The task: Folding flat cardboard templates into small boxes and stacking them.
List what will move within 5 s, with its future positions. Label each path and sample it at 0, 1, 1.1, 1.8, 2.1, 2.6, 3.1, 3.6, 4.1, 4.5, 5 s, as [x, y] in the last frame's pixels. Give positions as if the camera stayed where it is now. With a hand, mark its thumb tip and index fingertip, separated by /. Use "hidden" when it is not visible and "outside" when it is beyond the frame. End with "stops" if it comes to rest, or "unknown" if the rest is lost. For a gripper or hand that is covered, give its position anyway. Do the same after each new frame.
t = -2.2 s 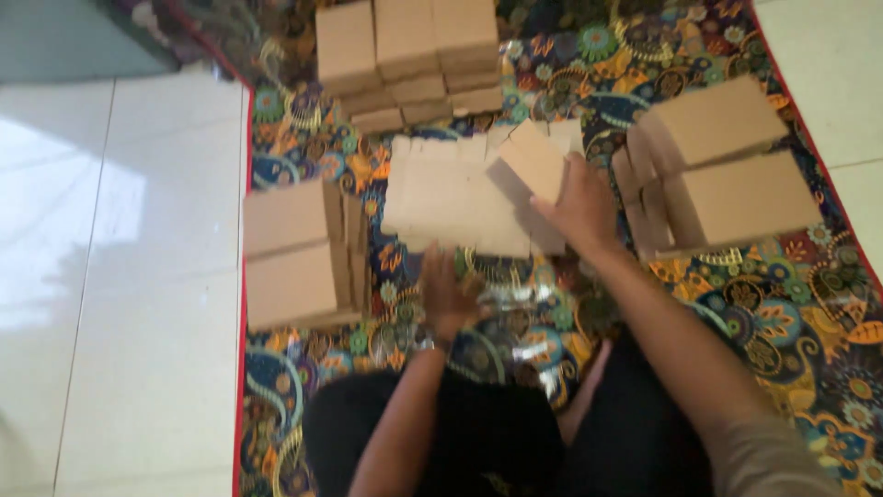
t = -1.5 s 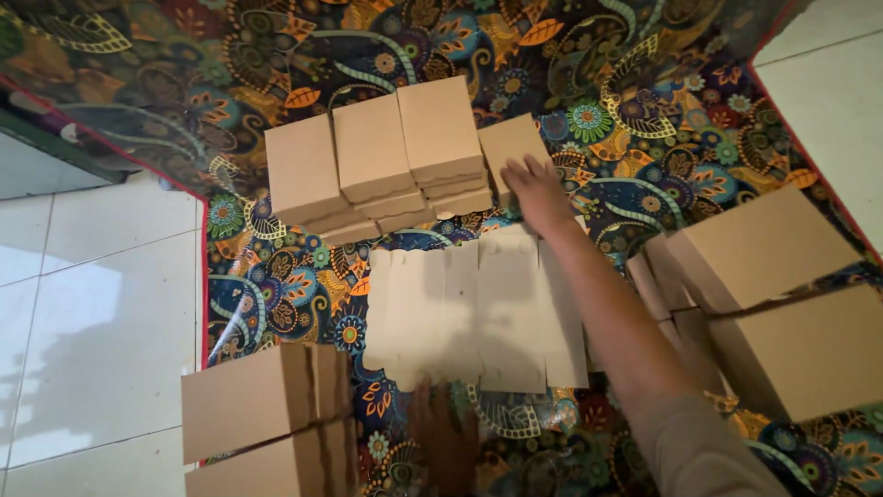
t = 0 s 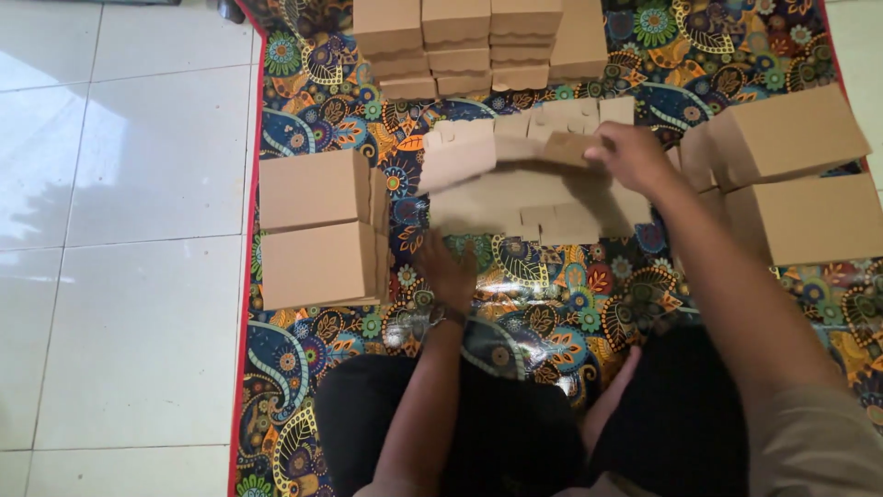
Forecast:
die-cut cardboard box template: [517, 152] [536, 180] [541, 194] [505, 244] [496, 242] [492, 236] [488, 234] [493, 230] [488, 225] [486, 226] [490, 258]
left hand: [470, 243]/[439, 228] [484, 260]/[448, 232] [485, 261]/[447, 232] [465, 292]/[446, 269] [457, 283]/[434, 265] [490, 273]/[478, 252] [508, 285]/[483, 256] [468, 292]/[447, 281] [474, 298]/[469, 283] [495, 301]/[484, 296] [425, 252]/[426, 245]
right hand: [589, 155]/[596, 150] [604, 222]/[596, 217] [603, 251]/[591, 244] [498, 318]/[491, 296] [554, 283]/[565, 269] [529, 278]/[521, 258] [500, 275]/[502, 249] [490, 299]/[497, 260] [488, 296]/[480, 272] [485, 301]/[479, 273] [553, 236]/[551, 218]

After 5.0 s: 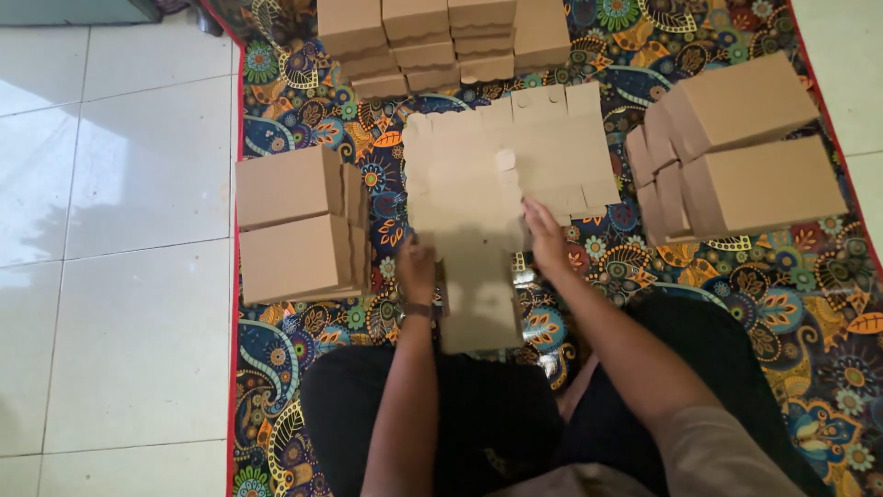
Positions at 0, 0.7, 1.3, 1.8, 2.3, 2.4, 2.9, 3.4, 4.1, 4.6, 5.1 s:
die-cut cardboard box template: [472, 240] [474, 246] [471, 249] [475, 247] [471, 230] [471, 233] [468, 241] [470, 247] [483, 233] [498, 242] [495, 237]
left hand: [408, 239]/[410, 233] [463, 243]/[448, 227] [465, 238]/[443, 213] [473, 247]/[456, 212] [423, 191]/[392, 182] [433, 193]/[402, 185] [431, 200]/[424, 177] [449, 189]/[431, 179] [449, 272]/[417, 248] [480, 339]/[472, 294] [469, 295]/[458, 289]
right hand: [529, 213]/[527, 196] [500, 221]/[498, 200] [481, 210]/[487, 191] [462, 242]/[478, 207] [492, 161]/[509, 151] [487, 171]/[509, 153] [468, 190]/[473, 162] [480, 195]/[479, 174] [539, 198]/[539, 179] [547, 328]/[522, 297] [536, 286]/[534, 278]

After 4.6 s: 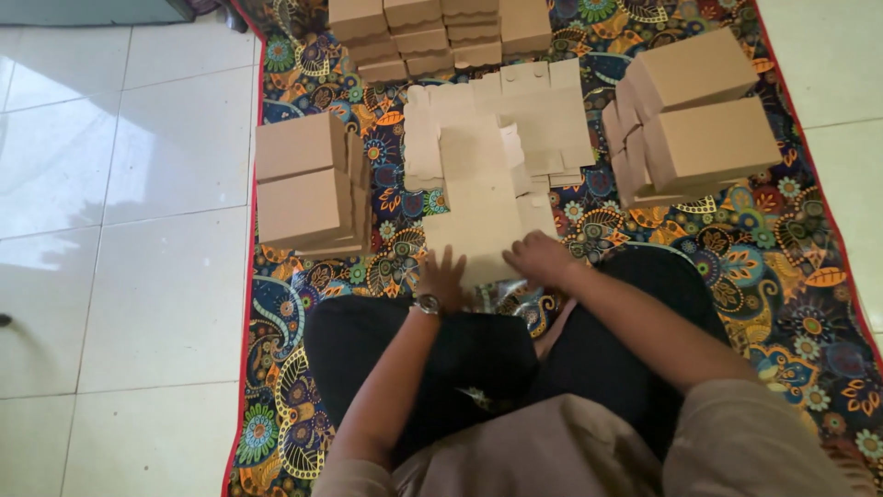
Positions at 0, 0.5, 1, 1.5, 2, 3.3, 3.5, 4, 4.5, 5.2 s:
die-cut cardboard box template: [486, 204] [483, 198] [480, 194] [479, 199] [484, 203] [485, 210] [480, 218] [472, 216] [486, 238] [478, 258]
left hand: [471, 295]/[463, 254] [460, 254]/[450, 252] [455, 237]/[457, 211] [474, 268]/[459, 216] [464, 243]/[441, 237] [498, 261]/[482, 216] [498, 262]/[482, 220] [473, 257]/[473, 255] [497, 284]/[483, 254] [491, 276]/[480, 254]
right hand: [534, 285]/[509, 255] [519, 238]/[519, 233] [499, 259]/[502, 222] [507, 255]/[493, 210] [508, 233]/[512, 230] [517, 227]/[518, 200] [516, 228]/[519, 210] [520, 268]/[517, 253] [491, 189]/[489, 169] [487, 267]/[471, 246]

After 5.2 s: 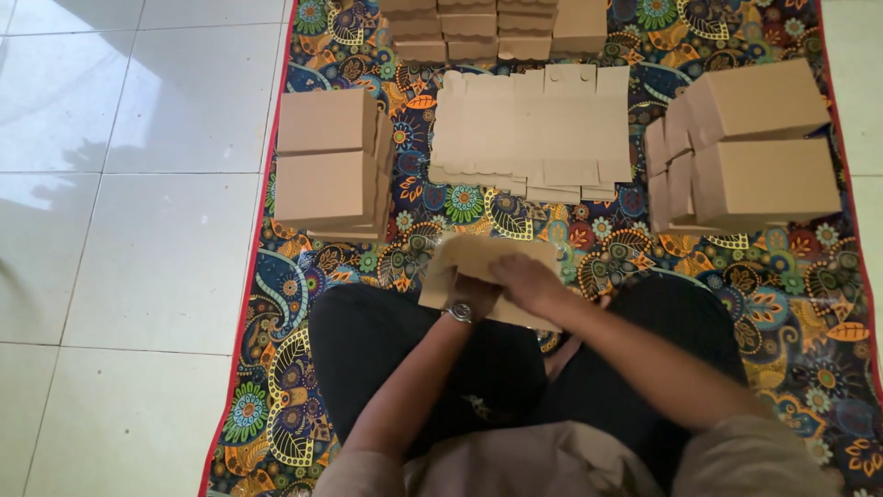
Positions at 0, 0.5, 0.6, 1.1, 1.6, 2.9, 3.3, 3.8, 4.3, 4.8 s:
die-cut cardboard box template: [494, 277] [502, 283] [500, 282] [502, 284] [500, 281] [511, 263] [514, 263] [512, 267] [511, 262] [509, 247]
left hand: [504, 298]/[495, 271] [458, 283]/[472, 246] [453, 275]/[479, 248] [459, 272]/[470, 249] [450, 290]/[470, 262] [467, 223]/[484, 210] [488, 229]/[480, 223] [475, 226]/[471, 229] [473, 224]/[468, 222] [462, 238]/[437, 223]
right hand: [504, 289]/[489, 265] [505, 291]/[497, 263] [505, 291]/[495, 262] [526, 295]/[504, 258] [533, 293]/[511, 267] [525, 237]/[513, 216] [525, 229]/[529, 228] [528, 228]/[529, 215] [553, 216]/[558, 218] [551, 237]/[570, 211]

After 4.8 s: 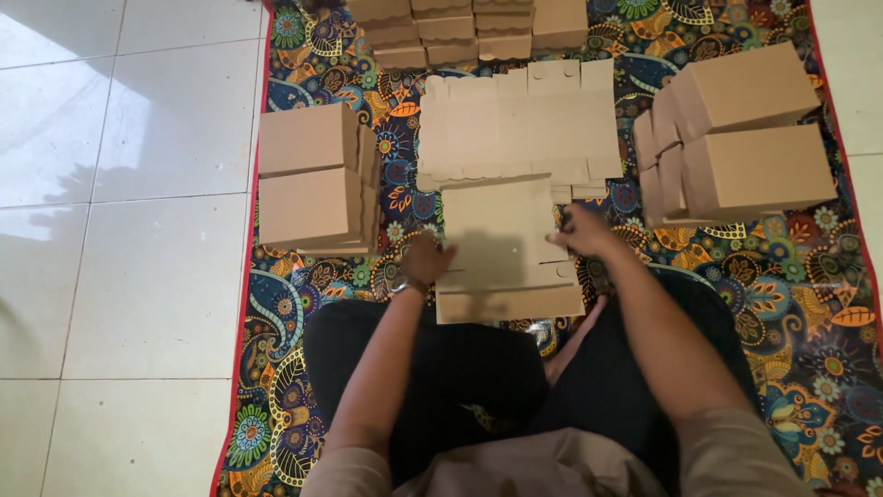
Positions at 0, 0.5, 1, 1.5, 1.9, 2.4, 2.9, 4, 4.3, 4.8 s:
die-cut cardboard box template: [504, 253] [502, 252] [499, 194] [508, 194] [531, 214] [531, 214] [527, 209] stops
left hand: [456, 247]/[430, 233] [473, 255]/[468, 251] [457, 256]/[433, 249] [472, 250]/[467, 248] [469, 257]/[466, 251] [486, 263]/[473, 245] [486, 261]/[473, 247] [490, 266]/[476, 251] [490, 266]/[473, 249] [500, 271]/[488, 260]
right hand: [546, 241]/[563, 212] [534, 248]/[535, 231] [535, 254]/[534, 229] [501, 286]/[499, 268] [495, 274]/[505, 284] [495, 281]/[498, 277] [498, 270]/[499, 265] [495, 272]/[494, 270] stops

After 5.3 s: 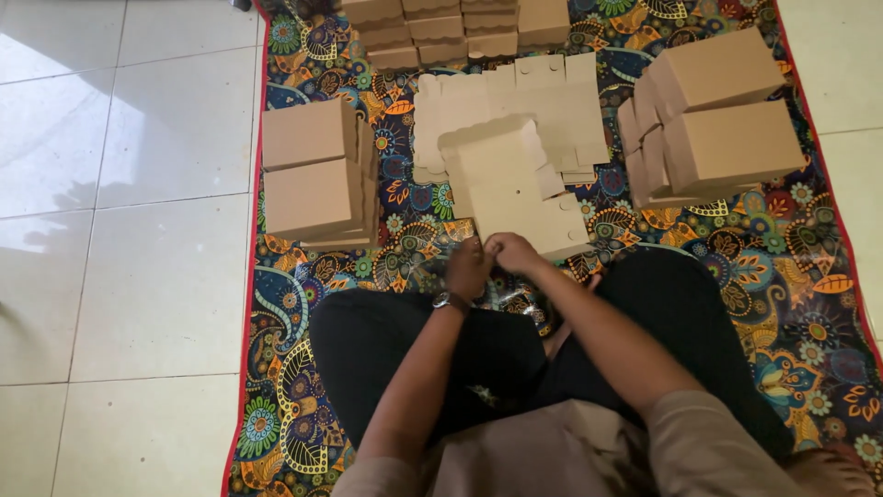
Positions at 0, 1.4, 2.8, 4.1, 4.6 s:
die-cut cardboard box template: [509, 193] [462, 192] stops
right hand: [501, 259]/[485, 254] [522, 246]/[526, 239] [494, 249]/[495, 250] stops

